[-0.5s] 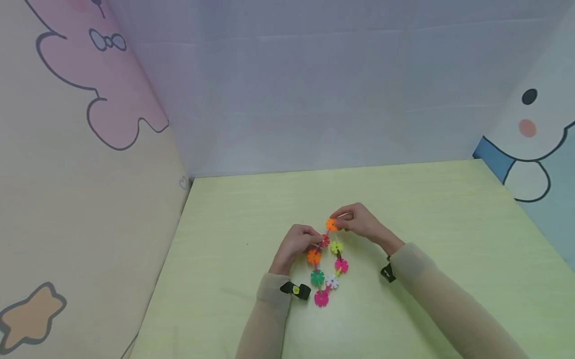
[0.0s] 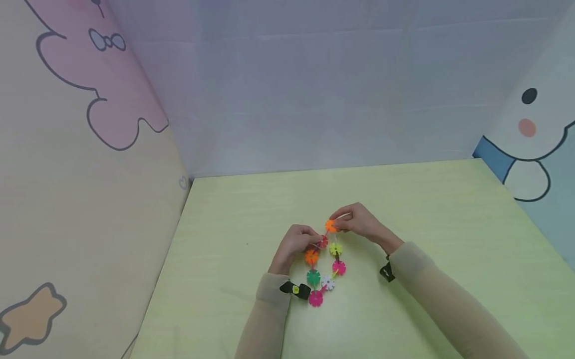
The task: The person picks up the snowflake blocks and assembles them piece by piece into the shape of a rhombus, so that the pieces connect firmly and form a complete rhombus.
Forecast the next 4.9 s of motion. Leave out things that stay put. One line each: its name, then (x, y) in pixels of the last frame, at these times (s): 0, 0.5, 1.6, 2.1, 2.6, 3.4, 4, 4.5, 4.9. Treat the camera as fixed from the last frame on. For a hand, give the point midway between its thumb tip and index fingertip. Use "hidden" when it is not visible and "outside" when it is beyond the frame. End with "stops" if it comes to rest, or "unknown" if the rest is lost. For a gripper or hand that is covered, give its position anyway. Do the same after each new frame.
multicolored snowflake block rhombus: (325, 262) (327, 263) (330, 271) (330, 272) (329, 273) (330, 273) stops
right hand: (331, 223) (330, 223) (326, 226) (334, 248) (336, 252) stops

